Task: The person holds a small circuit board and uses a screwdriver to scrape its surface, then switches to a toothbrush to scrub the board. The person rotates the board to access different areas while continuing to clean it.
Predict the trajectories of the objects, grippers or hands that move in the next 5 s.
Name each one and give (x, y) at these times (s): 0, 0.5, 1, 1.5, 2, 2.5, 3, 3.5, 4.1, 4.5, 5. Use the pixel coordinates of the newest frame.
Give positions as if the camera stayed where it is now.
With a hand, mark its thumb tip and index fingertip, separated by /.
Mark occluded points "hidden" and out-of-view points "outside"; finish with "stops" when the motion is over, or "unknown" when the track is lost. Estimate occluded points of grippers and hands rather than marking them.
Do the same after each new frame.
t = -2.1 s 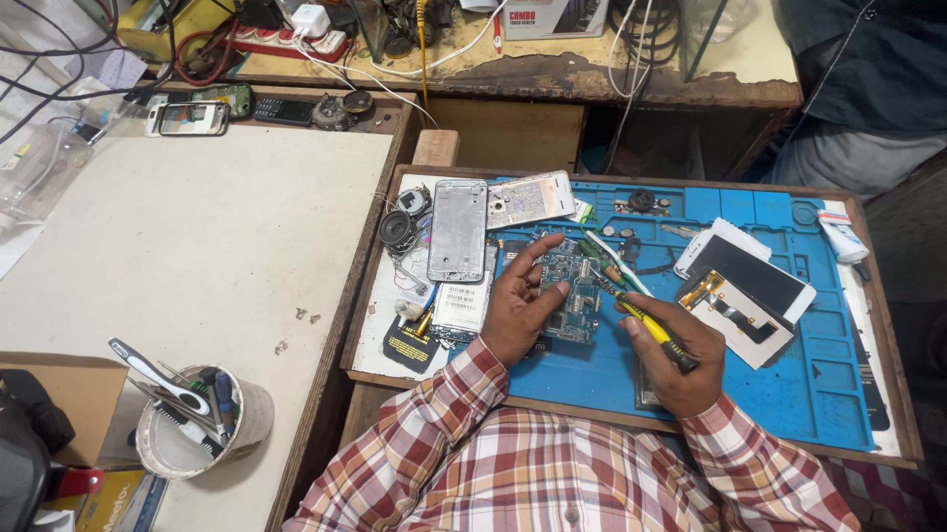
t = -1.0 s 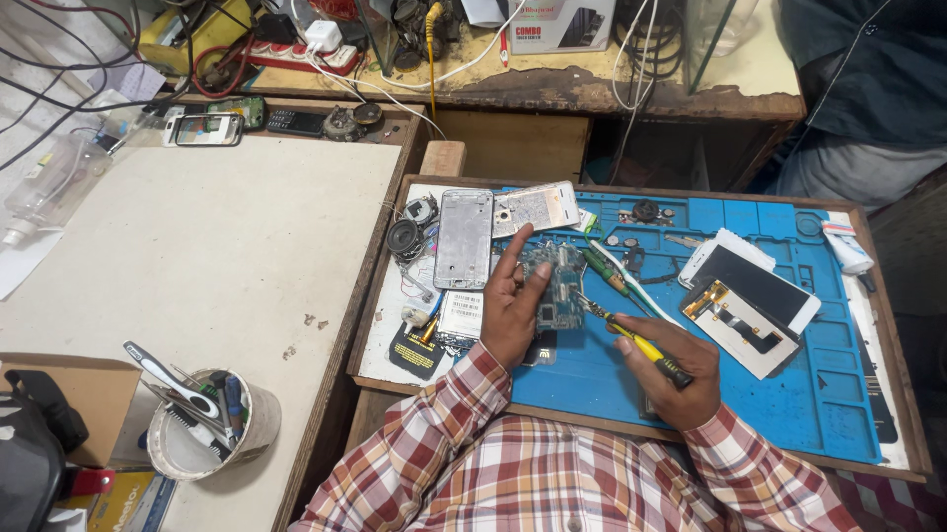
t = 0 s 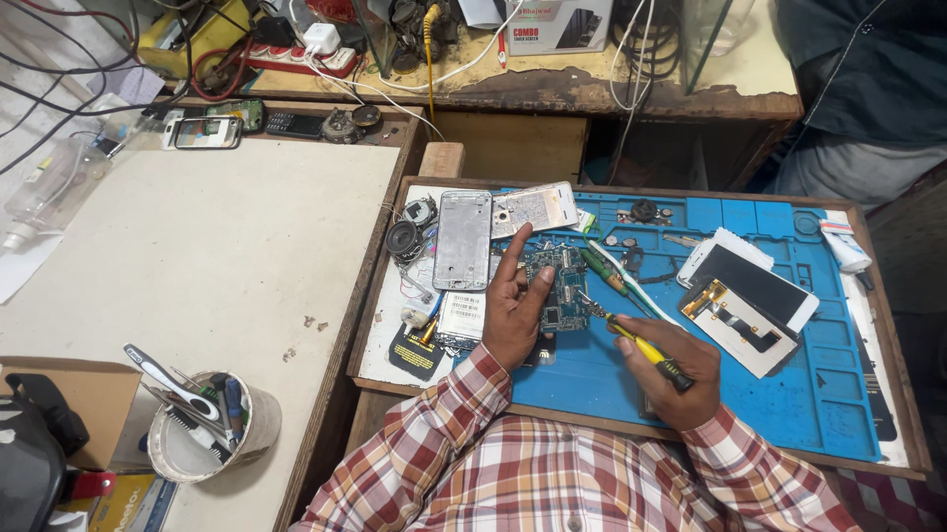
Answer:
small blue-green circuit board: (556, 290) (566, 283) (577, 286) (566, 279) (571, 284) (560, 277) (578, 297) (585, 301) (586, 304) (585, 306) (579, 298)
yellow and black screwdriver: (633, 340) (621, 340) (618, 342) (616, 342) (617, 343) (615, 345) (623, 339) (626, 338) (624, 340) (616, 342) (615, 342)
left hand: (548, 274)/(530, 226) (560, 284)/(534, 225) (572, 295)/(551, 230) (559, 281)/(543, 233) (565, 286)/(551, 239) (556, 276)/(539, 232) (576, 304)/(569, 253) (581, 312)/(580, 258) (583, 314)/(582, 261) (584, 313)/(582, 262) (579, 302)/(574, 251)
right hand: (626, 344)/(620, 319) (612, 348)/(610, 322) (609, 347)/(608, 318) (608, 348)/(607, 322) (607, 348)/(605, 322) (607, 352)/(606, 328) (615, 342)/(616, 318) (615, 341)/(616, 318) (613, 342)/(611, 319) stops

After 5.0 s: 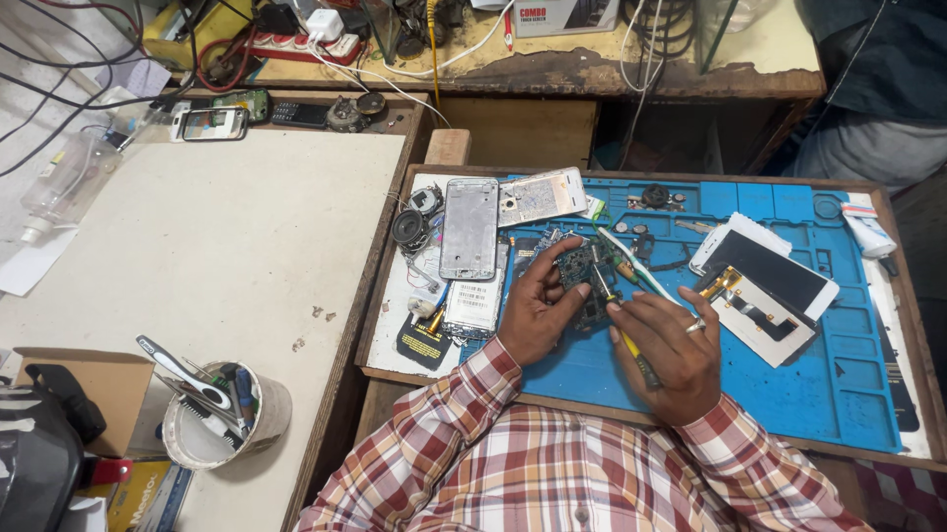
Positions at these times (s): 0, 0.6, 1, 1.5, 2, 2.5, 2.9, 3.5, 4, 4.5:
small blue-green circuit board: (586, 285) (592, 292) (590, 290) (590, 293) (585, 282) (561, 259) (574, 272) (582, 279) (581, 278) (574, 277)
left hand: (586, 288)/(581, 237) (591, 301)/(589, 249) (589, 296)/(588, 244) (591, 300)/(590, 246) (581, 289)/(578, 241) (554, 258)/(536, 215) (568, 272)/(555, 222) (578, 284)/(569, 233) (576, 279)/(567, 230) (570, 272)/(560, 230)

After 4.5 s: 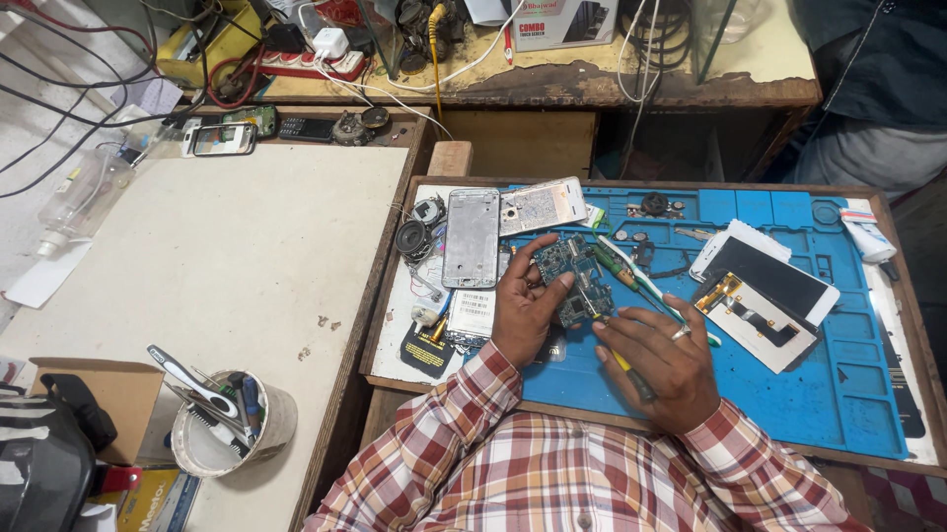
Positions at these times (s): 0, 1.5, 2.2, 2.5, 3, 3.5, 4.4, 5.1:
left hand: (568, 278)/(558, 237) (585, 295)/(581, 252) (579, 285)/(563, 232) (574, 282)/(558, 234) (571, 279)/(547, 228) (574, 285)/(554, 233) (560, 270)/(541, 225) (572, 278)/(555, 231)

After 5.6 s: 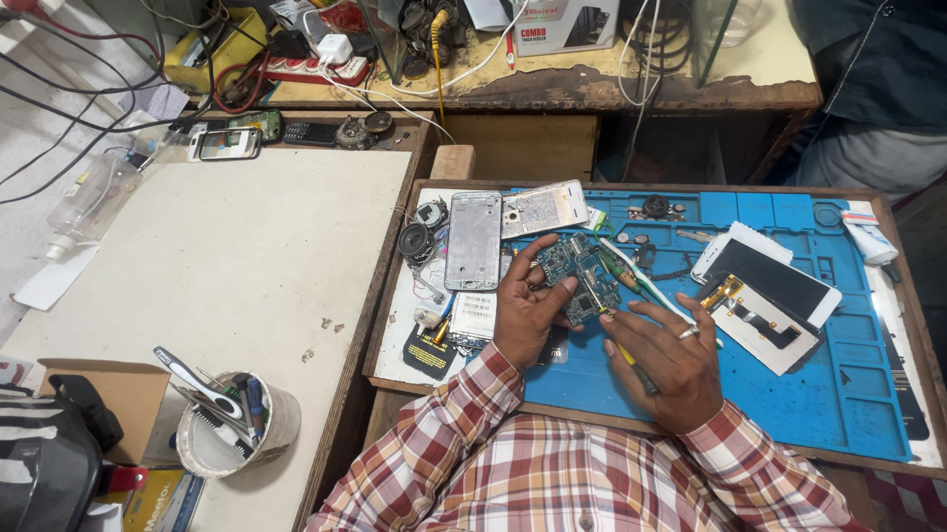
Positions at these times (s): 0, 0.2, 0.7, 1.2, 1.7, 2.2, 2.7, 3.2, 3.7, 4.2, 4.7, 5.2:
small blue-green circuit board: (579, 278) (577, 277) (574, 277) (575, 276) (580, 279) (582, 281) (577, 280) (594, 292) (603, 297) (595, 292) (582, 279) (575, 276)
left hand: (572, 281)/(557, 235) (570, 279)/(555, 233) (568, 280)/(549, 234) (569, 280)/(550, 234) (574, 283)/(557, 236) (578, 288)/(562, 239) (574, 282)/(557, 234) (591, 303)/(582, 250) (598, 310)/(592, 257) (587, 301)/(579, 253) (576, 282)/(560, 237) (568, 279)/(546, 232)
right hand: (610, 348)/(604, 322) (611, 349)/(605, 322) (612, 350)/(605, 324) (613, 349)/(608, 325) (615, 347)/(608, 321) (613, 345)/(611, 321) (618, 346)/(615, 321) (622, 340)/(621, 314) (624, 336)/(623, 312) (621, 343)/(618, 318) (615, 348)/(609, 322) (614, 348)/(609, 325)

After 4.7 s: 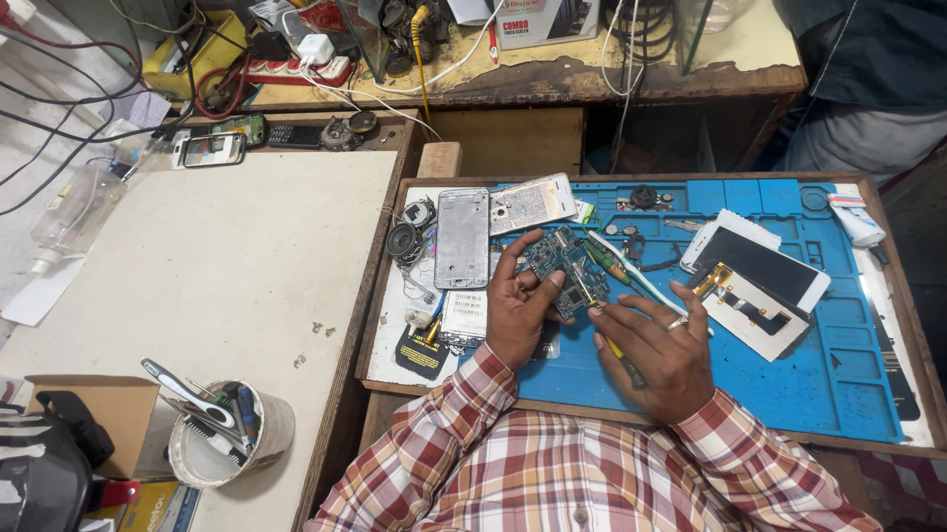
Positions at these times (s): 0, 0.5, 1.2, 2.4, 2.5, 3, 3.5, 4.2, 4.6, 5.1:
small blue-green circuit board: (564, 272) (557, 270) (546, 264) (602, 291) (602, 291) (604, 293) (604, 292) (575, 318) (577, 312) (586, 298)
yellow and black screwdriver: (605, 335) (605, 337) (611, 338) (677, 306) (677, 305) (675, 307) (674, 306) (633, 346) (638, 337) (639, 332)
left hand: (558, 276)/(541, 231) (550, 273)/(527, 227) (537, 265)/(516, 227) (561, 284)/(561, 267) (563, 285)/(562, 268) (556, 284)/(572, 276) (552, 280)/(584, 283) (537, 266)/(560, 299) (539, 269)/(561, 293) (558, 270)/(572, 290)
right hand: (599, 340)/(591, 314) (597, 340)/(591, 317) (604, 339)/(597, 318) (652, 298)/(644, 306) (654, 296)/(643, 306) (657, 302)/(642, 314) (656, 304)/(645, 309) (611, 368)/(614, 369) (617, 349)/(614, 358) (619, 339)/(616, 351)

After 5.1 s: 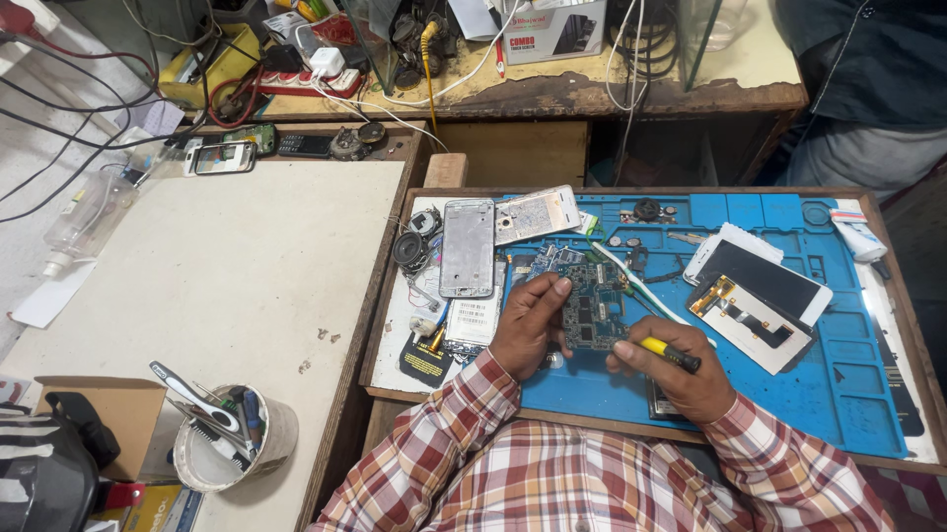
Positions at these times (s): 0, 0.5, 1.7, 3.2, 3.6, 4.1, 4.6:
yellow and black screwdriver: (645, 341) (642, 344) (659, 337) (624, 352) (627, 349) (623, 350) (617, 350)
left hand: (565, 279)/(578, 299) (564, 282)/(574, 302) (569, 285)/(580, 273) (575, 292)/(575, 271) (577, 294)/(578, 275) stops
right hand: (625, 348)/(621, 360) (619, 357)/(622, 364) (665, 338)/(649, 311) (614, 354)/(610, 330) (617, 352)/(616, 328) (614, 351)/(611, 330) (610, 354)/(605, 328)

